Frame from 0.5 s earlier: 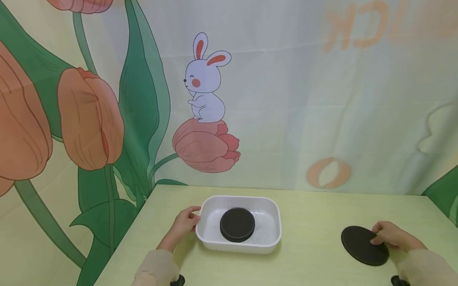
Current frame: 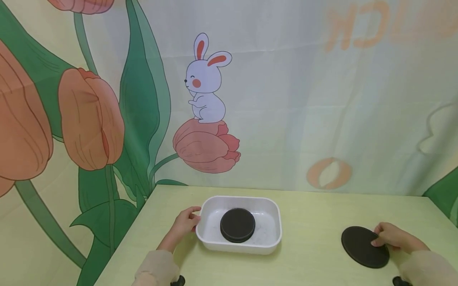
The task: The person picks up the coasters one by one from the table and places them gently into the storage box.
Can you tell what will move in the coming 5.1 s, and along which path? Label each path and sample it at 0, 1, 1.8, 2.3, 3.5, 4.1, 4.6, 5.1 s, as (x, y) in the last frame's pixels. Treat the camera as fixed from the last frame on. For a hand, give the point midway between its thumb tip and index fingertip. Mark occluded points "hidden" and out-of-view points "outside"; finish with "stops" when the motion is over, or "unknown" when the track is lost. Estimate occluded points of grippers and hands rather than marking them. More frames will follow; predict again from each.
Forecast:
round black coaster: hidden hidden (302, 214) (274, 214) (239, 220) stops

